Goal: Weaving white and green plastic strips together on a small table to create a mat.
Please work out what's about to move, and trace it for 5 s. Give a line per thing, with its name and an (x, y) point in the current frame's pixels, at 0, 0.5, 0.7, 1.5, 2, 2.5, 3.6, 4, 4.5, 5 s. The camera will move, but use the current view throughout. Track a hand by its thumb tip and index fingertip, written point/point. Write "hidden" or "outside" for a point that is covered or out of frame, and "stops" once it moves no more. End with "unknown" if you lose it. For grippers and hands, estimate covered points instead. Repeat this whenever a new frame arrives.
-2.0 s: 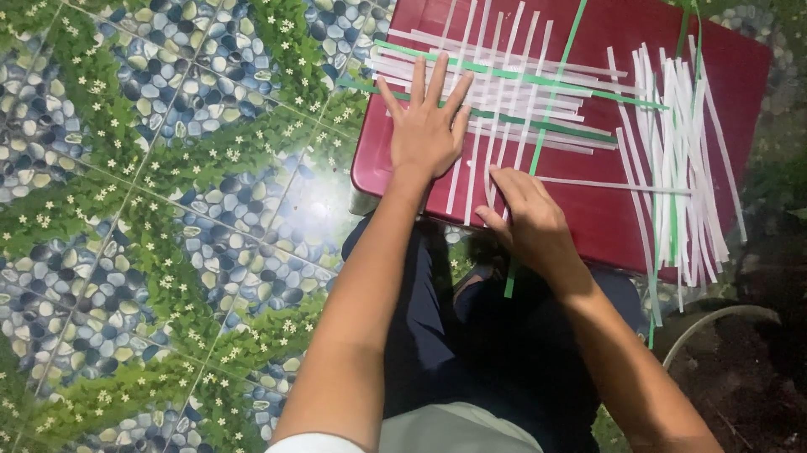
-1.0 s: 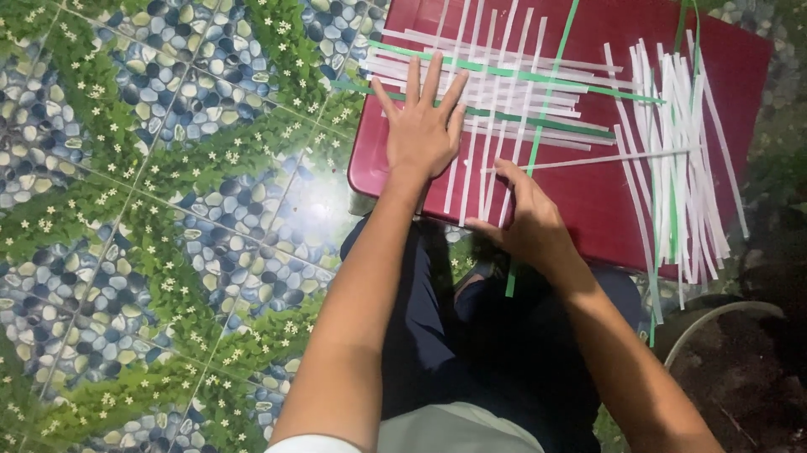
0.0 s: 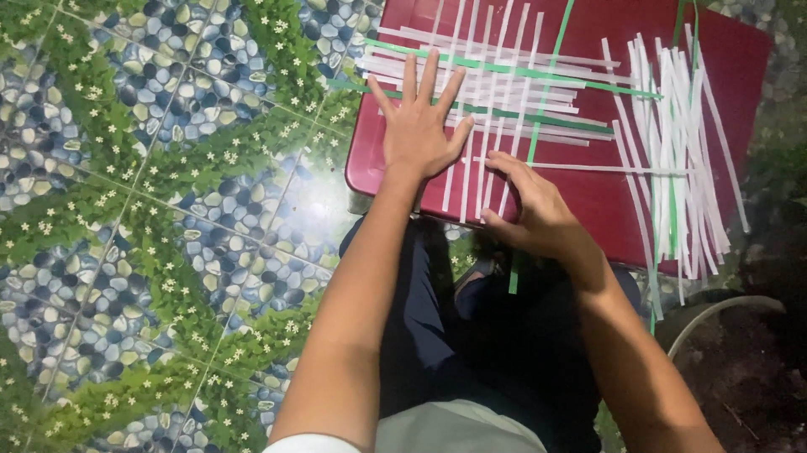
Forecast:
white plastic strip: (576, 167) (606, 165) (604, 165) (592, 177) (591, 178) (582, 172) (573, 177) stops
left hand: (477, 115)/(465, 65) (475, 123)/(479, 59) (478, 154)/(477, 103) (501, 191)/(460, 121) (497, 201)/(462, 122) (498, 200)/(475, 126) (498, 203)/(472, 126) (497, 206)/(468, 128) (489, 174)/(457, 120) (408, 46)/outside
right hand: (482, 217)/(488, 161) (528, 176)/(511, 161) (526, 170)/(520, 160) (521, 161)/(528, 153) (519, 162)/(522, 153) (500, 161)/(496, 154) (505, 158)/(510, 166) (490, 157)/(503, 152) (481, 153)/(476, 148) (478, 151)/(476, 145)

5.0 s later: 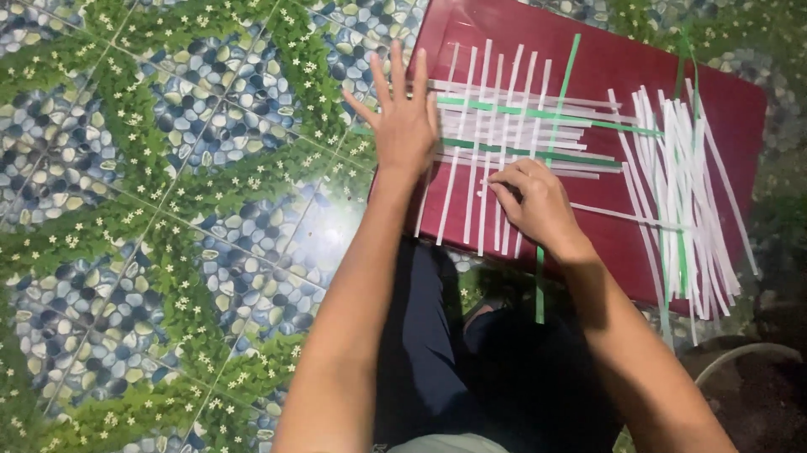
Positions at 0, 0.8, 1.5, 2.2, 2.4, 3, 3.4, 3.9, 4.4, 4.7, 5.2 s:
white plastic strip: (585, 208) (589, 193) (580, 198) (580, 198) (580, 198) (580, 198) (580, 198) (573, 207) (570, 212) (566, 213) (559, 212)
left hand: (432, 92)/(419, 46) (455, 117)/(455, 79) (455, 119)/(455, 79) (456, 120)/(456, 80) (456, 121)/(456, 81) (457, 120)/(456, 82) (463, 128)/(463, 88) stops
right hand: (493, 187)/(491, 181) (486, 193)/(484, 180) (456, 244)/(465, 216) (467, 234)/(473, 206) (464, 249)/(472, 209) (460, 246)/(468, 219) (461, 249)/(469, 219) (491, 220)/(487, 199) (484, 219)/(495, 184) (469, 231)/(492, 188) (465, 247)/(485, 188)

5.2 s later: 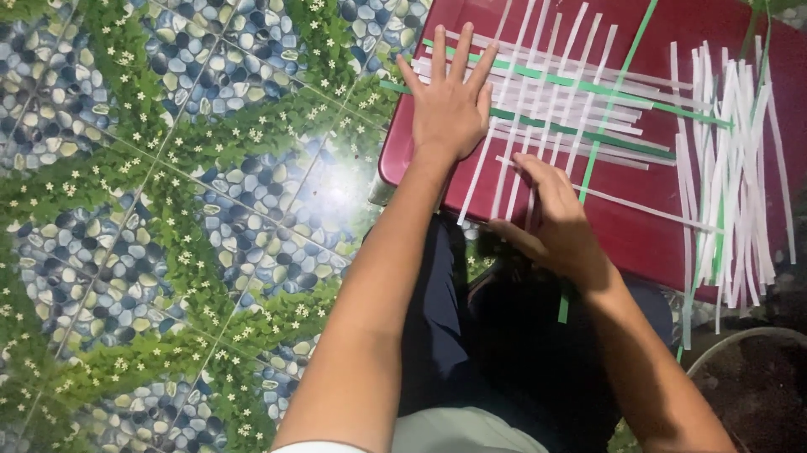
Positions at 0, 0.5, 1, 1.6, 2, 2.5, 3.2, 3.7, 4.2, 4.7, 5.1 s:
white plastic strip: (610, 198) (615, 200) (615, 198) (610, 197) (612, 185) (603, 188) (603, 184) (590, 192) (588, 189) (578, 185) (574, 183)
left hand: (490, 87)/(496, 39) (490, 85)/(496, 38) (490, 85)/(496, 39) (489, 86)/(495, 37) (488, 86)/(496, 38) (489, 85)/(496, 38) (487, 84)/(495, 37) (486, 85)/(496, 39) (432, 81)/(479, 35) (450, 70)/(465, 29) (433, 78)/(458, 34)
right hand: (488, 226)/(516, 160) (536, 178)/(535, 176) (549, 181)/(539, 171) (555, 182)/(554, 177) (553, 168)/(548, 168) (549, 168)/(545, 169) (501, 158)/(502, 161) (486, 148)/(482, 144) (488, 150)/(473, 143) (475, 161)/(467, 145) (444, 197)/(454, 158)

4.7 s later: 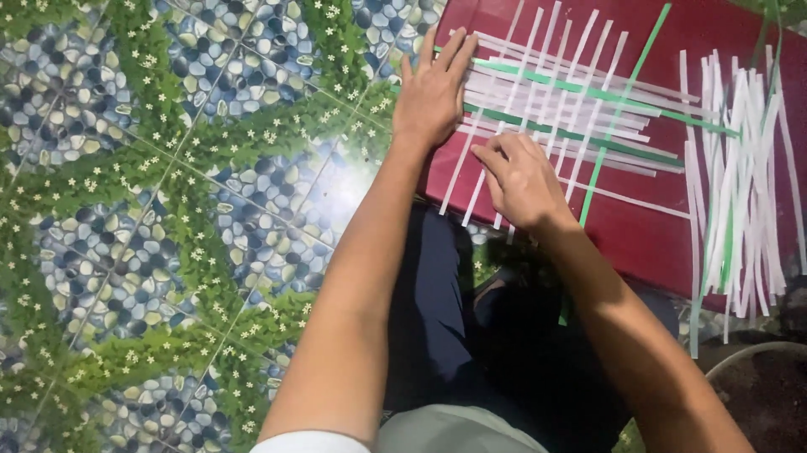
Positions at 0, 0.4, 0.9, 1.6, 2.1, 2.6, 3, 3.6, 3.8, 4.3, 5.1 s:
white plastic strip: (584, 187) (580, 185) (580, 185) (577, 185) (571, 185) (560, 185) (567, 184) (570, 178) (569, 177) (570, 169) (562, 161)
left hand: (461, 76)/(476, 36) (444, 83)/(469, 41) (433, 88)/(471, 47) (426, 93)/(469, 47) (427, 96)/(470, 46) (429, 93)/(470, 47) (427, 96)/(470, 46) (434, 89)/(472, 47) (430, 94)/(468, 49) (461, 78)/(476, 28) (605, 141)/(599, 72)
right hand: (483, 163)/(475, 147) (451, 198)/(462, 159) (439, 199)/(445, 178) (488, 165)/(471, 155) (478, 165)/(468, 155) (478, 161)/(476, 133) (488, 181)/(494, 161) (520, 161)/(519, 147) (528, 164)/(536, 146) (535, 165)/(553, 135) (610, 179)/(614, 169)

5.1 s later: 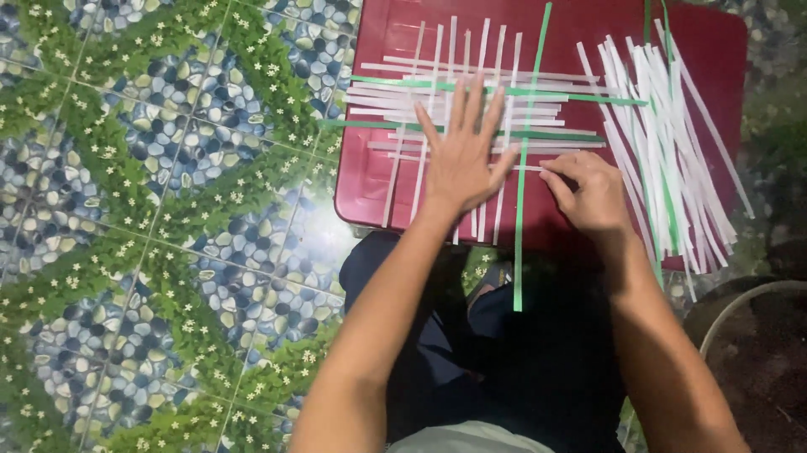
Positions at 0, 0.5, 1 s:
white plastic strip: (499, 165) (494, 162) (483, 159)
left hand: (524, 141)/(500, 83) (510, 174)/(410, 137) (507, 174)/(401, 141)

